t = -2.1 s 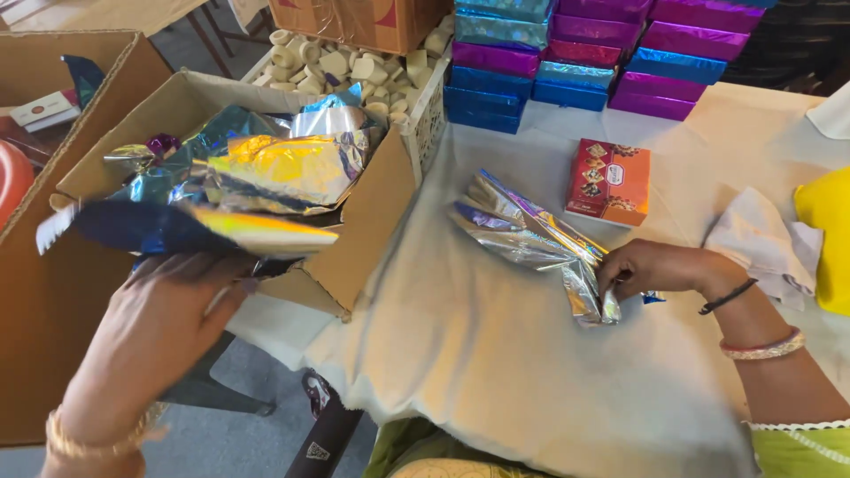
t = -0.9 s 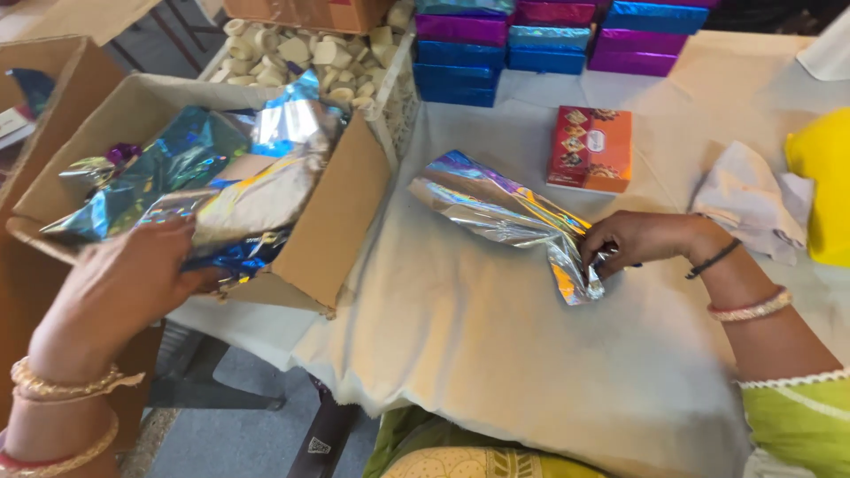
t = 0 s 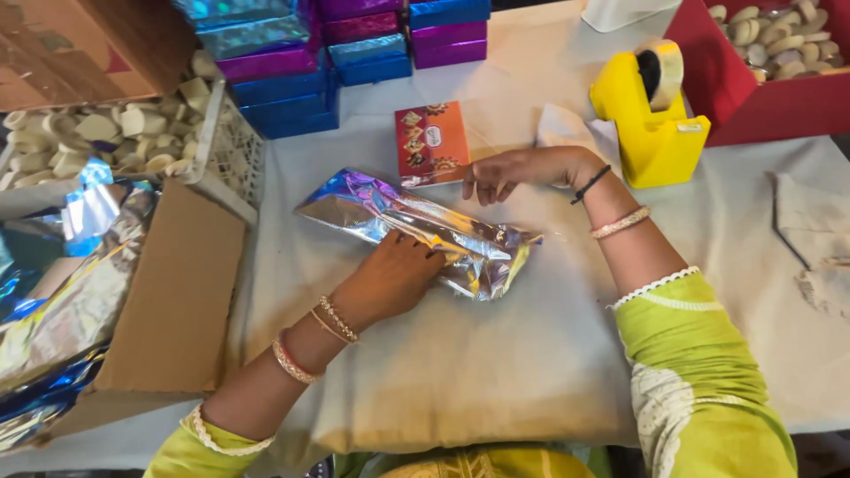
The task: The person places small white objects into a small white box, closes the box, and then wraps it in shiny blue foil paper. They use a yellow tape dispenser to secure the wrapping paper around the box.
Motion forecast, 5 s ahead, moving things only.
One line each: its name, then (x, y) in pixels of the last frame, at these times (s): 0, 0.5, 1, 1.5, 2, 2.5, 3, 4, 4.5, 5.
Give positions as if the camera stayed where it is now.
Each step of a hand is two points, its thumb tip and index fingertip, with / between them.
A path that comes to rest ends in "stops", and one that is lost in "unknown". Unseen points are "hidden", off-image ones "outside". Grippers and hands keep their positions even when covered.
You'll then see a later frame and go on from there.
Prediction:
blue and silver foil wrapping sheet: (418, 228) (454, 202) (424, 183) (451, 164) (473, 164) (450, 208) (404, 196) (419, 177) (439, 185) (436, 192)
small orange box with white underside: (432, 143) (432, 143) (432, 143) (432, 143) (432, 143) (432, 143) (432, 143) (432, 143) (537, 78) (431, 55)
left hand: (431, 281)/(437, 264) (415, 154)/(420, 134) (438, 104)/(427, 101) (420, 135)/(415, 125) (453, 258)/(464, 231) (421, 161)/(416, 126) (453, 152)/(449, 143) (475, 181)/(458, 135) (483, 193)/(472, 149) (477, 199)/(483, 167)
right hand: (493, 200)/(469, 202) (513, 114)/(443, 127) (490, 124)/(488, 117) (504, 115)/(499, 99) (523, 105)/(530, 88) (508, 135)/(508, 128) (519, 116)/(518, 109) (473, 113)/(460, 112) (565, 65)/(574, 42) (493, 57)/(492, 26)

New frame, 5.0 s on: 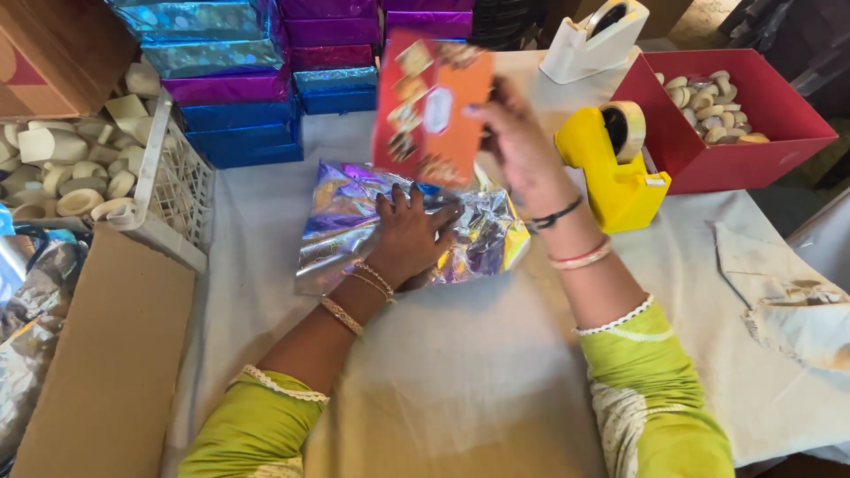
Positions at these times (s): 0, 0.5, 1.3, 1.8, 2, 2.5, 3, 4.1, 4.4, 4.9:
blue and silver foil wrapping sheet: (409, 228) (405, 227) (407, 231) (415, 236) (414, 237) (418, 224) (418, 226) (421, 219) (424, 215) (406, 214)
small orange box with white underside: (432, 110) (399, 155) (423, 159) (444, 147) (445, 162) (442, 190) (444, 210) (452, 201) (452, 202) (441, 204)
left hand: (451, 238)/(457, 205) (448, 236)/(450, 209) (448, 241)/(438, 199) (386, 219)/(378, 222) (372, 211)/(370, 214) (376, 211)/(379, 178) (388, 232)/(381, 183) (411, 244)/(396, 182) (413, 239)/(398, 176) (414, 241)/(401, 186)
right hand: (475, 104)/(473, 73) (432, 145)/(432, 133) (444, 147)/(445, 141) (458, 141)/(459, 132) (455, 156)/(459, 123) (459, 197)/(461, 159) (460, 200)/(450, 177) (473, 172)/(469, 140) (483, 167)/(489, 146) (444, 158)/(450, 124)

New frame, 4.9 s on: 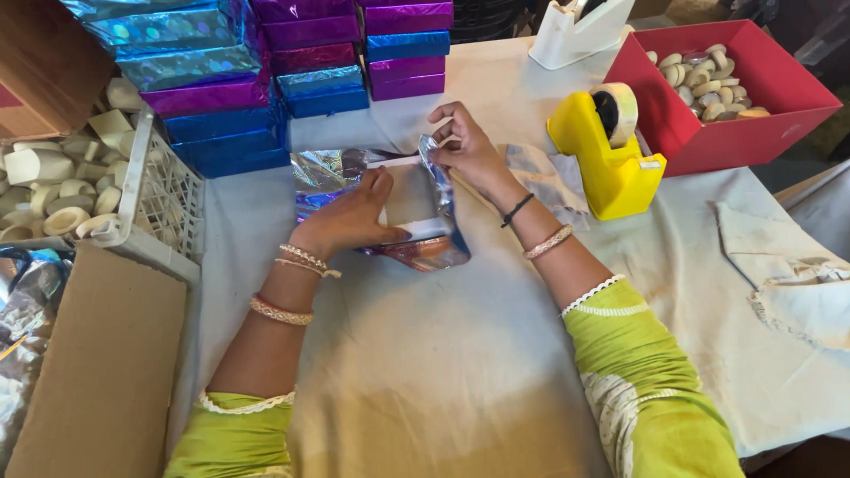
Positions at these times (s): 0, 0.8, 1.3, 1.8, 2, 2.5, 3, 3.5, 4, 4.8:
blue and silver foil wrapping sheet: (396, 212) (397, 210) (394, 208) (391, 210) (390, 210) (383, 208) stops
small orange box with white underside: (408, 200) (411, 196) (411, 194) (408, 204) (400, 206) (395, 203) stops
left hand: (405, 239)/(389, 185) (406, 238)/(389, 179) (406, 236)/(390, 175) (411, 220)/(392, 178) (409, 202)/(408, 160) (407, 211)/(402, 184) stops
right hand: (431, 155)/(435, 120) (454, 130)/(458, 134) (447, 133)/(471, 125) (437, 203)/(420, 180) (440, 207)/(416, 189) (432, 151)/(422, 147) (399, 148)/(400, 139) (415, 151)/(413, 143) (418, 151)/(409, 140) (413, 107)/(408, 103)

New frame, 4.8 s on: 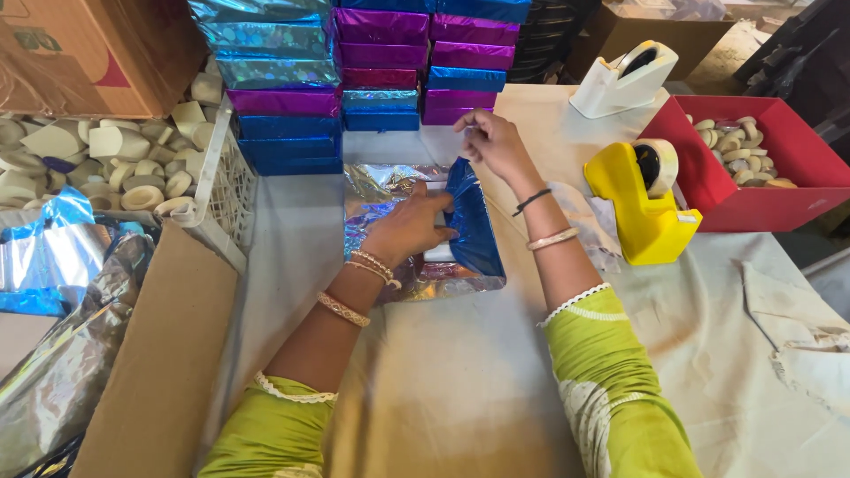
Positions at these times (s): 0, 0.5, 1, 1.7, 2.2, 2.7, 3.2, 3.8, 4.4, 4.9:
right hand: (468, 137)/(464, 133) (462, 160)/(458, 172) (470, 145)/(465, 154) (475, 135)/(472, 151) (459, 156)/(472, 167) (452, 171)/(468, 181) (458, 177)/(465, 169) (461, 175)/(473, 167) (481, 154)/(472, 151) (480, 154)/(477, 151)

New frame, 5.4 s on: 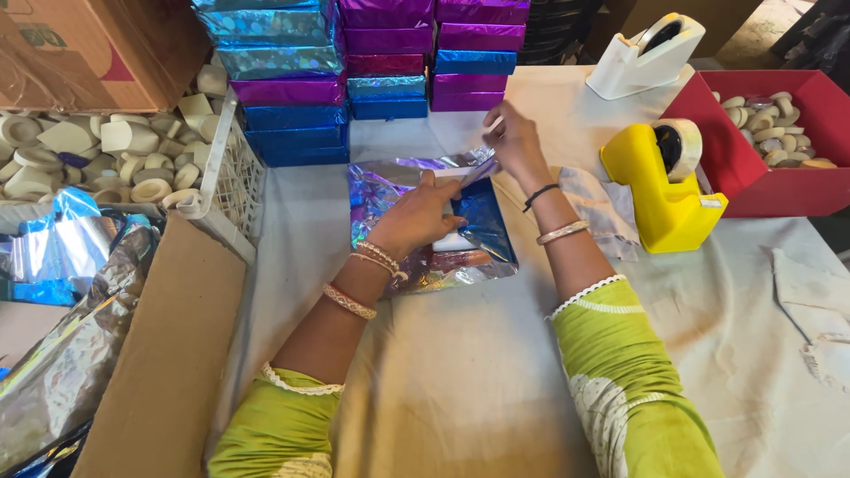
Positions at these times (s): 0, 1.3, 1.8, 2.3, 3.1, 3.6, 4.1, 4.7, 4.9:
left hand: (461, 227)/(457, 196) (462, 230)/(454, 183) (459, 232)/(447, 179) (460, 229)/(446, 184) (460, 233)/(467, 172) (461, 232)/(463, 184) (456, 233)/(448, 180) stops
right hand: (484, 140)/(490, 125) (469, 161)/(456, 161) (470, 159)/(472, 144) (490, 260)/(465, 192) (496, 259)/(467, 200) (498, 259)/(467, 199) (502, 265)/(463, 206) (503, 293)/(469, 244) (507, 300)/(469, 246)

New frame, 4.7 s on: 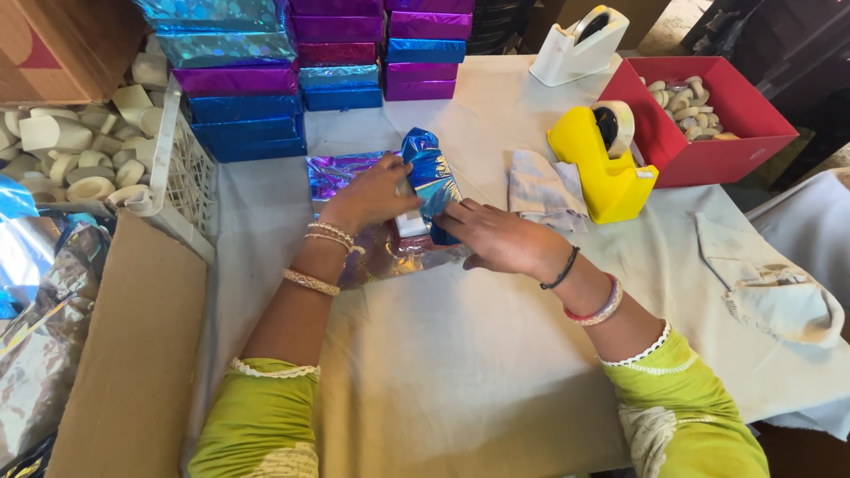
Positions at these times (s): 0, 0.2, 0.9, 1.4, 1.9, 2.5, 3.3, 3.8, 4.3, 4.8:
strip of clear tape: hidden hidden hidden hidden (647, 163) (648, 151) (653, 156) (656, 182) (654, 192) (557, 185)
left hand: (419, 214)/(406, 165) (433, 201)/(410, 168) (431, 223)/(408, 161) (432, 222)/(410, 164) (438, 220)/(415, 159) (439, 219)/(414, 158) (436, 220)/(413, 159) stops
right hand: (470, 271)/(435, 226) (475, 278)/(435, 227) (472, 236)/(469, 223) (492, 241)/(490, 235) (666, 166)/(670, 168) (655, 160)/(652, 159) (671, 165)/(681, 161) (661, 183)/(672, 184) (655, 191)/(650, 196) (550, 193)/(555, 193)

